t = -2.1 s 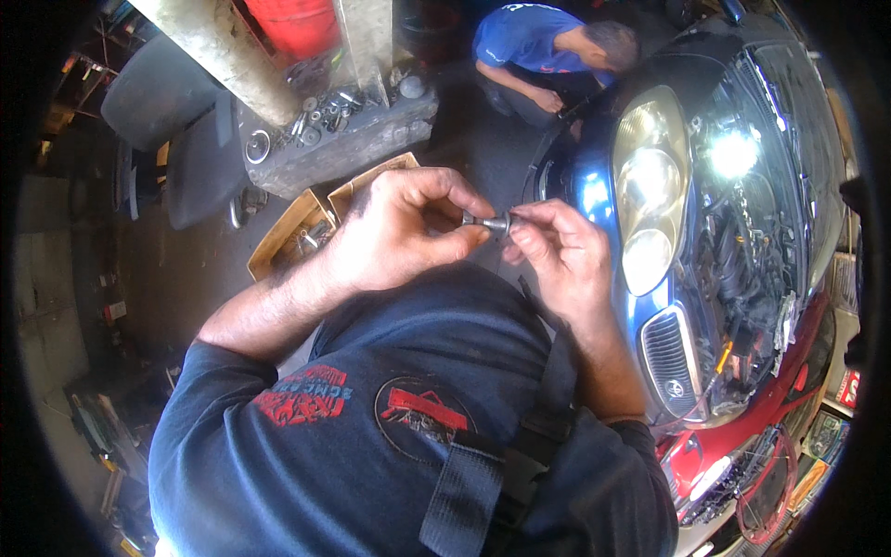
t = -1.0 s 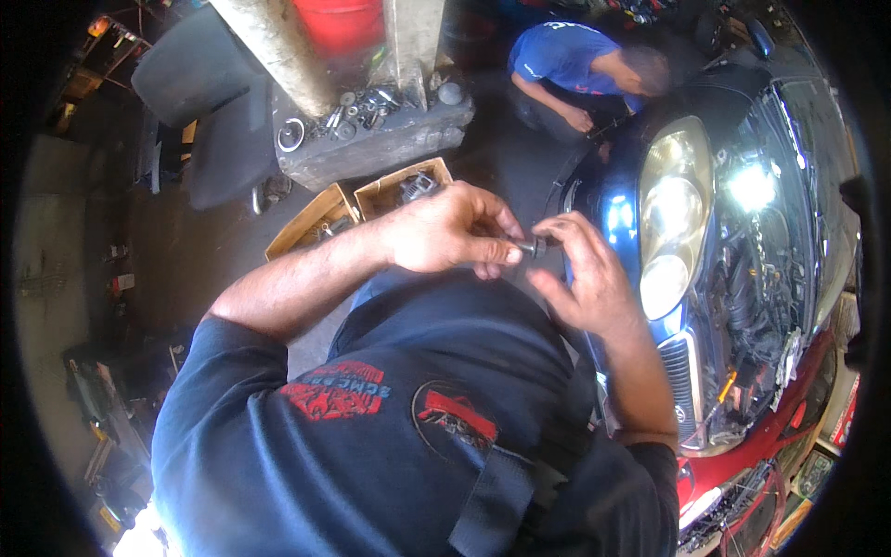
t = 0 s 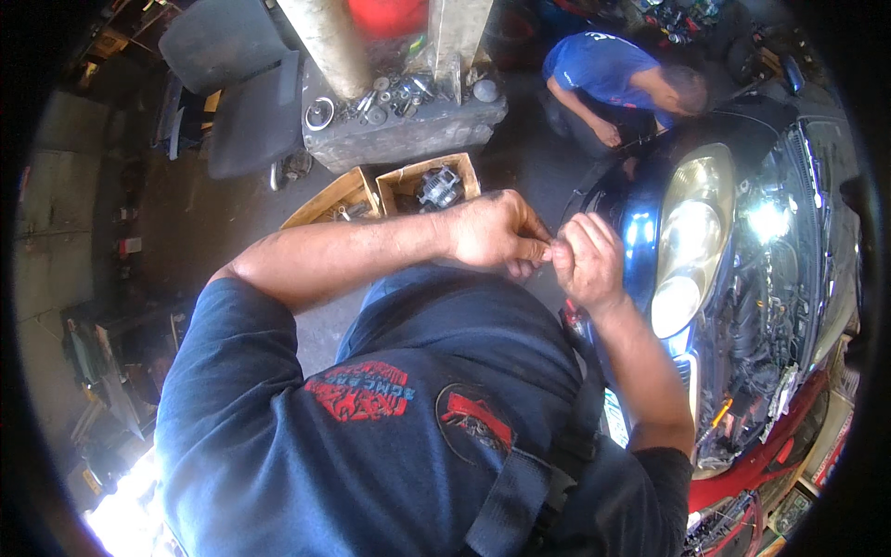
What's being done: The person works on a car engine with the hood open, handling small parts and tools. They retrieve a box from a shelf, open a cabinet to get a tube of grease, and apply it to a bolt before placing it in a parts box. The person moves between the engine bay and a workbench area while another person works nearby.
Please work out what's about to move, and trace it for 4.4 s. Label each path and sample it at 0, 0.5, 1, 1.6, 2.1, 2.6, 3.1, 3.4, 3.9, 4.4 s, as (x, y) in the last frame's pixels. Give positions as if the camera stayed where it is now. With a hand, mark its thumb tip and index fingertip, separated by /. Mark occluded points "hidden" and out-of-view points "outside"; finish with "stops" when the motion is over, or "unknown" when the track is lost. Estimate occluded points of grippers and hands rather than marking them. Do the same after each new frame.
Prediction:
steel bolt with dark hex collar: (553, 249) (552, 248) (553, 241) (547, 237) (549, 244) (538, 232) (545, 237) (542, 238) (542, 244) (537, 238)
left hand: (545, 251)/(541, 245) (549, 241)/(536, 259) (549, 251)/(533, 250) (542, 217)/(534, 251) (547, 239)/(546, 251) (529, 250)/(525, 237) (539, 245)/(528, 236) stops

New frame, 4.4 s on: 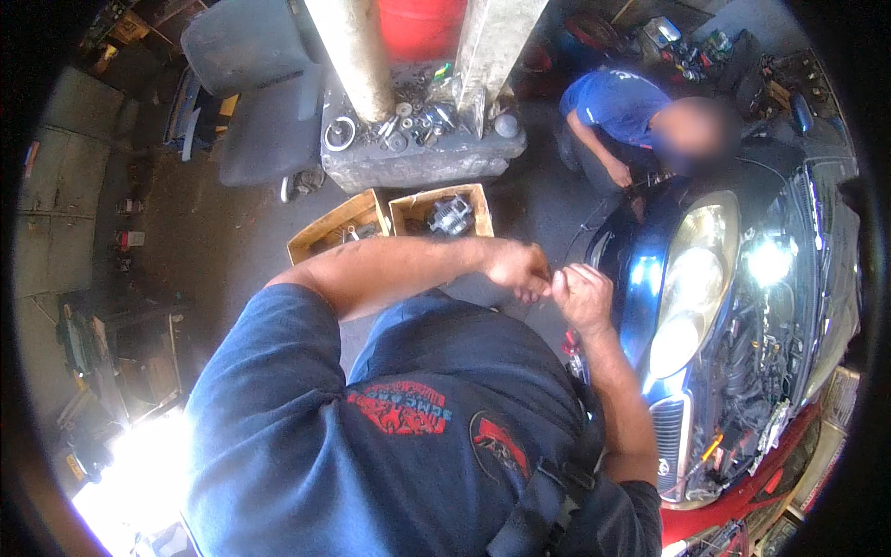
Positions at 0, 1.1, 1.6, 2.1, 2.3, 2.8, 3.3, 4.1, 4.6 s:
steel bolt with dark hex collar: (551, 284) (522, 278) (531, 273) (539, 269) (542, 267) (559, 267) (578, 281) (561, 294) (544, 261)
left hand: (552, 292)/(542, 292) (523, 276)/(513, 295) (540, 264)/(538, 261) (536, 252)/(525, 276) (533, 254)/(518, 284) (539, 254)/(555, 275) (560, 270)/(563, 285) (555, 282)/(546, 303) (546, 248)/(523, 281)
right hand: (559, 267)/(566, 282) (526, 265)/(537, 274) (547, 253)/(548, 255) (541, 252)/(539, 267) (557, 248)/(554, 272) (556, 283)/(579, 269) (570, 298)/(594, 275) (570, 286)/(571, 291) (540, 260)/(551, 266)

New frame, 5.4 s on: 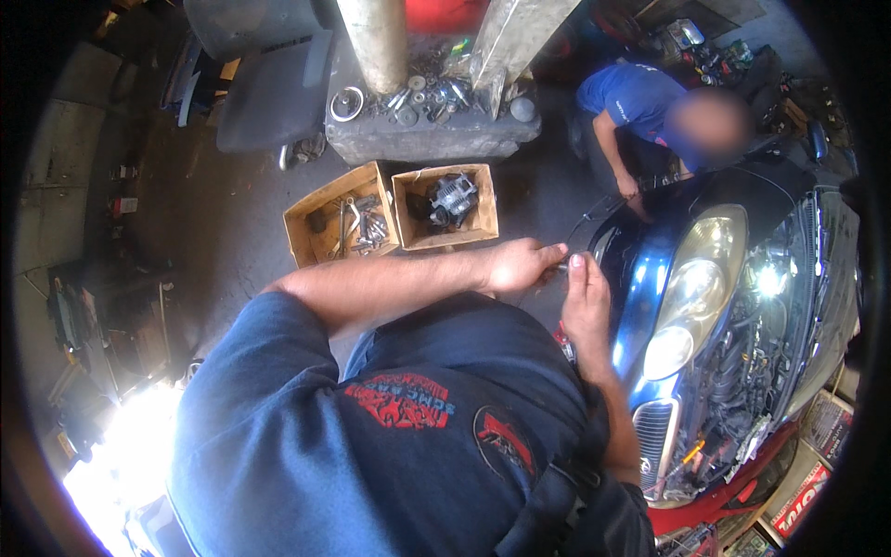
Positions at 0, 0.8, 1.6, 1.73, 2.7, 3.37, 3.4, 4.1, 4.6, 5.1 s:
steel bolt with dark hex collar: (564, 266) (502, 289) (507, 296) (508, 296) (506, 274) (496, 259) (496, 260) (516, 311) (520, 305) (523, 296)
left hand: (564, 247)/(544, 281) (417, 118)/(412, 109) (447, 121)/(440, 108) (443, 118)/(435, 105) (379, 137)/(374, 130) (382, 149)/(378, 139) (385, 147)/(381, 137) (420, 103)/(423, 89) (412, 103)/(415, 89) (411, 102)/(416, 87)
right hand: (574, 258)/(569, 264) (509, 294)/(504, 279) (514, 296)/(510, 285) (514, 296)/(511, 284) (511, 275)/(507, 259) (500, 260)/(494, 245) (501, 262)/(495, 247) (520, 314)/(520, 299) (522, 309)/(522, 295) (526, 299)/(526, 286)

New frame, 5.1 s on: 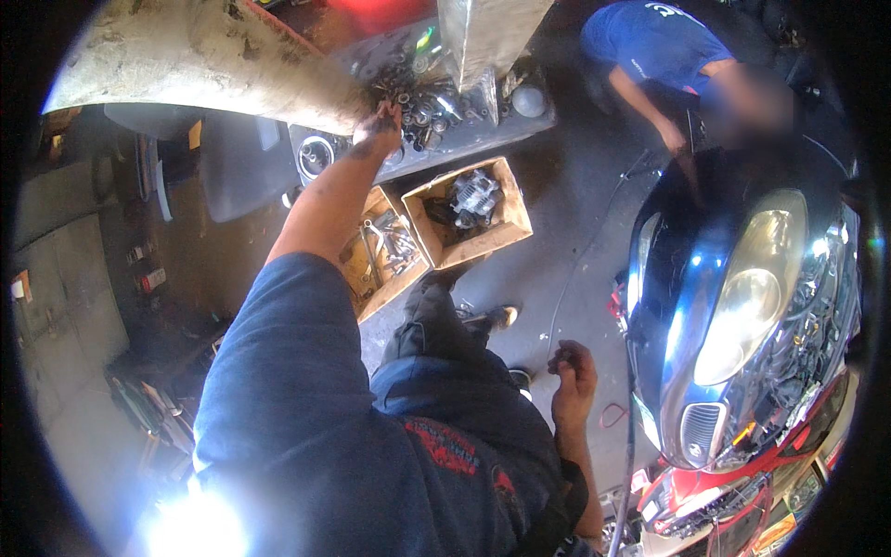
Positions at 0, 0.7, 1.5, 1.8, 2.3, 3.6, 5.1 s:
steel bolt with dark hex collar: (560, 359) (559, 358) (553, 369) (558, 366) (579, 340) (604, 216) (610, 228)
left hand: (391, 123)/(391, 100) (404, 177)/(408, 163) (400, 144)/(397, 132) (431, 118)/(433, 103) (439, 135)/(435, 119) (513, 104)/(485, 94) (537, 130)/(506, 111)
right hand: (564, 364)/(563, 346) (562, 361)/(563, 343) (559, 373)/(558, 355) (561, 374)/(561, 355) (582, 345)/(585, 326) (602, 225)/(595, 212) (608, 234)/(601, 221)

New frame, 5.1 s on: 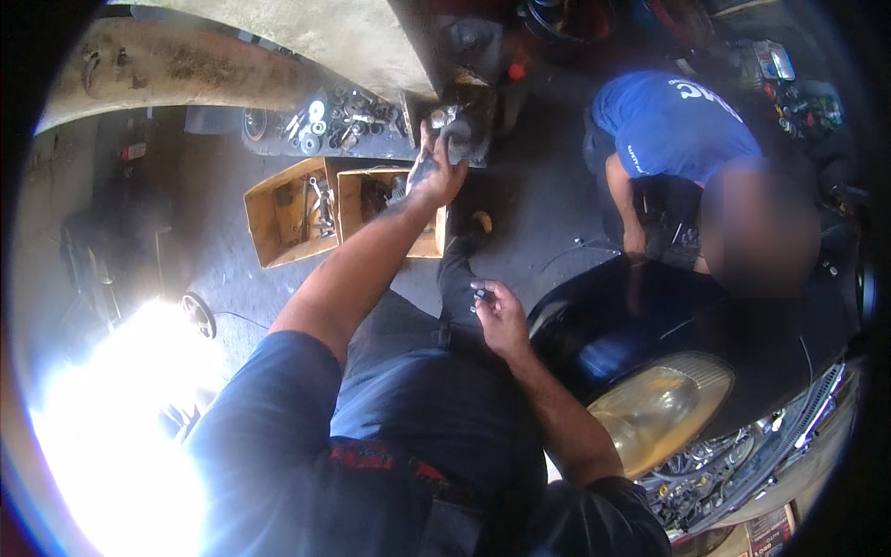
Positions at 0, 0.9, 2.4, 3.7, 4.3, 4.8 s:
steel bolt with dark hex collar: (482, 295) (397, 256) (304, 298) (281, 277) (291, 247) (430, 182)
small metal nut: hidden (395, 256) hidden (282, 276) (467, 162) (531, 117)
left hand: (463, 164)/(442, 133) (388, 245)/(402, 266) (290, 306)/(308, 308) (275, 273)/(292, 277) (293, 253)/(301, 240) (427, 180)/(431, 183)
right hand: (476, 300)/(476, 284) (388, 271)/(392, 253) (294, 282)/(316, 289) (282, 291)/(286, 267) (458, 161)/(466, 161) (522, 121)/(525, 121)

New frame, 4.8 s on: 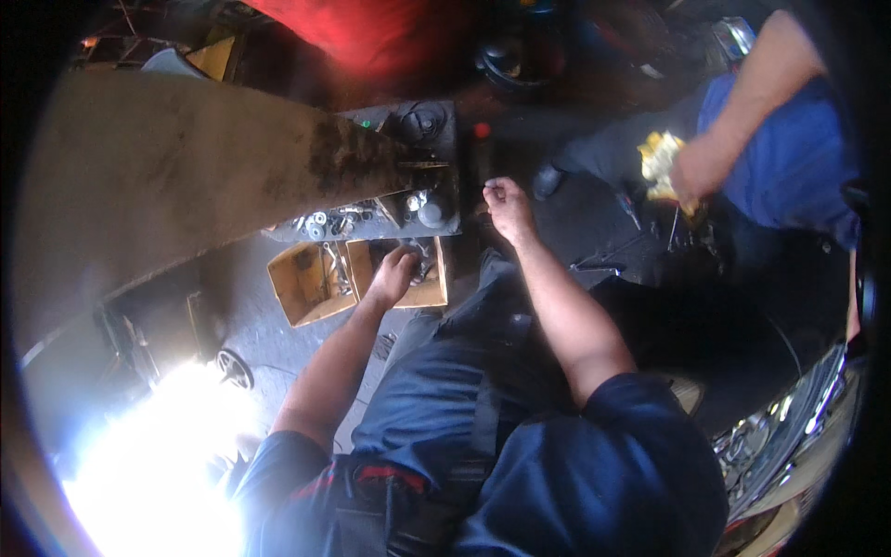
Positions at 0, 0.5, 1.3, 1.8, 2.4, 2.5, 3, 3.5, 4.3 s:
steel bolt with dark hex collar: (414, 258) (390, 301) hidden hidden hidden hidden (365, 346) (349, 448) (300, 391)
small metal nut: (490, 184) (455, 151) (427, 152) hidden hidden hidden hidden hidden hidden
left hand: (410, 257)/(416, 257) (394, 301)/(397, 302) (383, 306)/(377, 301) (407, 323)/(407, 325) (386, 272)/(393, 276) (394, 273)/(404, 283) (358, 346)/(376, 349) (349, 453)/(348, 448) (291, 395)/(305, 396)
right hand: (482, 190)/(486, 188) (454, 156)/(454, 152) (429, 157)/(427, 153) (428, 168)/(425, 160) (418, 222)/(415, 203) (409, 264)/(407, 245) (365, 352)/(368, 338) (334, 442)/(359, 438) (288, 379)/(307, 379)

